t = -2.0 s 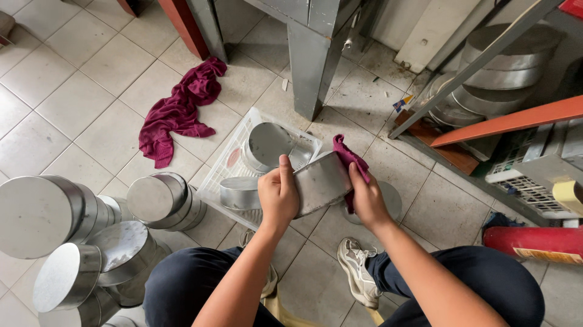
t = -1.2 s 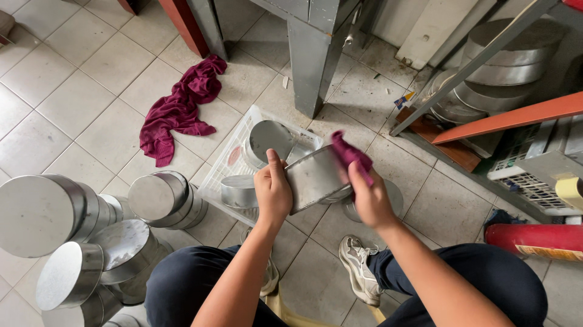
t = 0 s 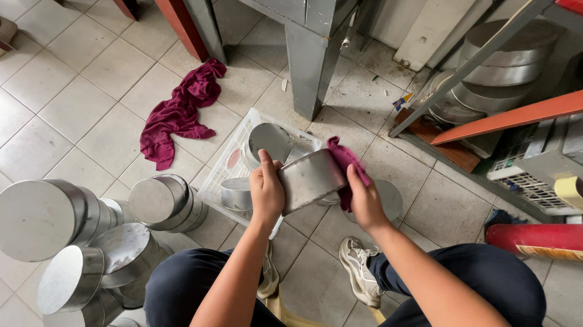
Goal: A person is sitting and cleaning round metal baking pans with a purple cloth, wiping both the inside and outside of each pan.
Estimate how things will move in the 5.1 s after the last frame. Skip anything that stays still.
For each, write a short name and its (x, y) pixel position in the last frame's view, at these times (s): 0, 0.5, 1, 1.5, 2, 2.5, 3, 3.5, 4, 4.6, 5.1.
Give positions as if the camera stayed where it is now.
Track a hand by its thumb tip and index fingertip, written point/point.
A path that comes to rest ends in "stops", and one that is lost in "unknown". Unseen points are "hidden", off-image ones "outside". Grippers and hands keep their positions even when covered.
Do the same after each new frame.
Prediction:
round metal baking pan: (312, 180) (309, 181) (317, 183) (331, 180) (326, 183) (306, 180) (309, 184) (308, 185) (302, 168) (311, 180) (311, 178)
small purple cloth: (348, 168) (313, 188) (349, 175) (375, 165) (365, 155) (316, 183) (327, 172) (321, 176) (323, 182) (338, 163) (340, 167)
left hand: (263, 159)/(283, 188) (276, 163)/(289, 194) (261, 160)/(284, 188) (269, 159)/(295, 176) (296, 160)/(295, 181) (281, 158)/(281, 190) (267, 160)/(293, 181) (265, 162)/(291, 183) (255, 150)/(276, 163) (273, 166)/(296, 181) (272, 168)/(294, 185)
right hand: (346, 165)/(330, 170) (306, 221)/(298, 198) (352, 167)/(335, 171) (365, 162)/(351, 166) (365, 159)/(355, 163) (318, 210)/(307, 192) (327, 194)/(321, 176) (317, 204)/(309, 177) (317, 214)/(306, 192) (333, 196)/(326, 162) (329, 198)/(327, 166)

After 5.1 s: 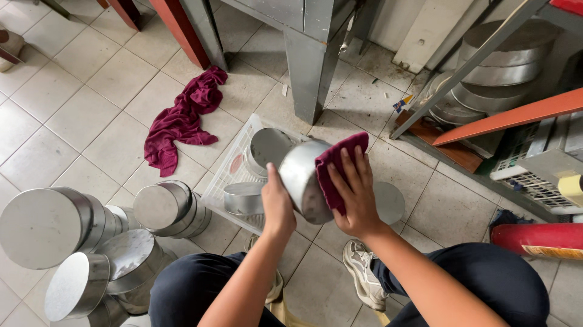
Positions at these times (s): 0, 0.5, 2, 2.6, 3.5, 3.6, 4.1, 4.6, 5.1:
round metal baking pan: (312, 181) (318, 183) (319, 182) (327, 188) (302, 178) (302, 182) (303, 179) (302, 181) (306, 187)
small purple cloth: (340, 169) (351, 163) (342, 207) (363, 159) (320, 180) (316, 180) (310, 194) (315, 184) (316, 181)
left hand: (272, 171)/(295, 188) (282, 167)/(287, 196) (273, 164)/(283, 190) (305, 167)/(296, 193) (280, 158)/(279, 193) (284, 158)/(281, 193) (282, 159)/(281, 194) (273, 158)/(275, 192) (283, 163)/(287, 197)
right hand: (330, 200)/(327, 169) (351, 166)/(341, 161) (350, 165)/(331, 167) (362, 159)/(350, 171) (327, 204)/(319, 178) (329, 204)/(316, 178) (309, 226)/(299, 201) (324, 210)/(310, 186) (316, 212)/(305, 183)

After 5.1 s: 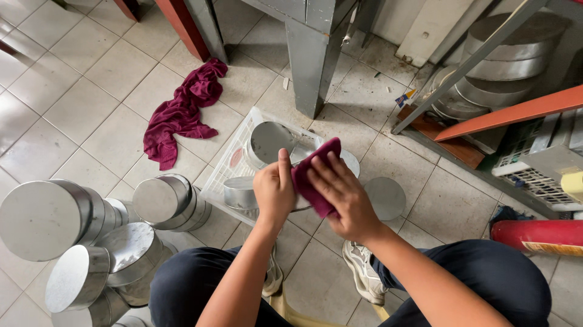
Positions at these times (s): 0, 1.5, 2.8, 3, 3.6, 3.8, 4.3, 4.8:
round metal baking pan: (308, 182) (304, 177) (314, 179) (323, 186) (314, 182) (305, 172) stops
small purple cloth: (318, 176) (332, 170) (352, 159) (365, 158) (330, 167) (320, 182) (325, 174) (315, 190)
left hand: (284, 158)/(288, 192) (266, 148)/(273, 182) (269, 152)/(282, 182) (276, 153)/(292, 182) (304, 160)/(300, 182) (285, 154)/(284, 178) (288, 154)/(288, 177) (282, 154)/(278, 186)
right hand: (317, 207)/(307, 178) (343, 193)/(332, 167) (355, 171)/(343, 165) (358, 174)/(355, 164) (335, 192)/(322, 181) (326, 213)/(315, 185) (334, 195)/(326, 170) (319, 228)/(306, 195)

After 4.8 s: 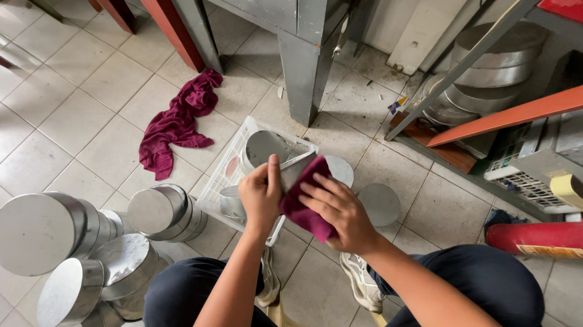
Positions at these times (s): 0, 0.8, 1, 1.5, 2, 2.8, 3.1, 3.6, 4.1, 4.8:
round metal baking pan: (298, 179) (297, 180) (305, 188) (301, 187) (298, 186) (297, 183) (306, 190) (310, 186) (319, 190) (298, 180)
small purple cloth: (308, 198) (311, 201) (321, 179) (312, 188) (310, 190) (308, 198) (333, 173) (349, 165) (355, 166) (307, 197)
left hand: (275, 163)/(272, 195) (272, 163)/(270, 195) (282, 166)/(277, 198) (281, 165)/(280, 198) (278, 162)/(276, 198) (277, 162)/(277, 197) (279, 164)/(277, 197) (258, 160)/(272, 187) (294, 169)/(291, 188) (276, 164)/(275, 192)
right hand: (312, 236)/(299, 204) (312, 237)/(303, 211) (329, 200)/(320, 174) (314, 217)/(302, 191) (312, 221)/(300, 196) (309, 239)/(294, 208) (331, 192)/(320, 181) (350, 169)/(335, 165) (347, 168)/(340, 173) (305, 230)/(288, 213)

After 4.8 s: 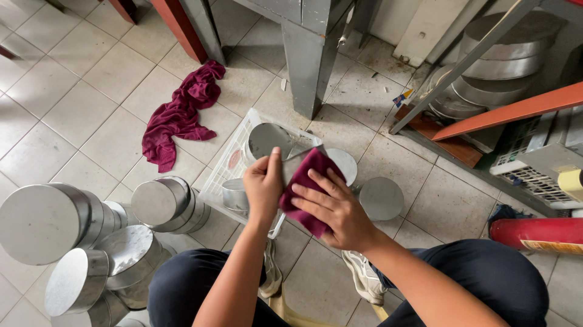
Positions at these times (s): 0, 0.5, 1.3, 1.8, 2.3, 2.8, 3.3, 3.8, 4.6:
small purple cloth: (310, 190) (316, 184) (311, 191) (322, 176) (330, 167) (323, 169) (323, 162) (311, 195) (315, 180)
left hand: (278, 157)/(277, 184) (270, 151)/(264, 182) (276, 158)/(269, 186) (274, 156)/(267, 183) (277, 157)/(272, 183) (280, 158)/(274, 185) (282, 158)/(279, 183) (255, 152)/(261, 163) (279, 162)/(294, 177)
right hand: (308, 223)/(291, 206) (322, 218)/(306, 196) (314, 227)/(297, 206) (330, 206)/(316, 187) (340, 187)/(325, 165) (327, 197)/(317, 174) (332, 190)/(324, 159) (310, 231)/(291, 213) (309, 219)/(296, 189)

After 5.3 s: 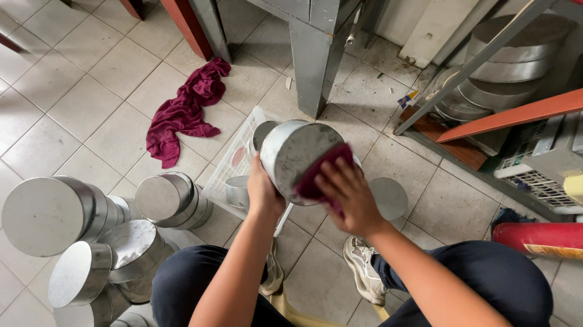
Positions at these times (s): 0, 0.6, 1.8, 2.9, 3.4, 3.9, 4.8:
round metal baking pan: (304, 162) (322, 178) (312, 176) (317, 181) (321, 180) (331, 186) (306, 176)
small purple cloth: (324, 176) (358, 158) (323, 168) (337, 163) (353, 166) (364, 159) (317, 186)
left hand: (260, 153)/(275, 162) (288, 173)/(293, 187) (291, 152)/(287, 181) (295, 162)/(290, 187) (287, 163)/(287, 181) (314, 167)/(309, 184) (279, 151)/(280, 184)
right hand: (325, 208)/(315, 182) (360, 162)/(351, 160) (322, 203)/(308, 181) (342, 184)/(333, 158) (361, 167)/(348, 163) (362, 164)/(350, 169) (317, 221)/(306, 196)

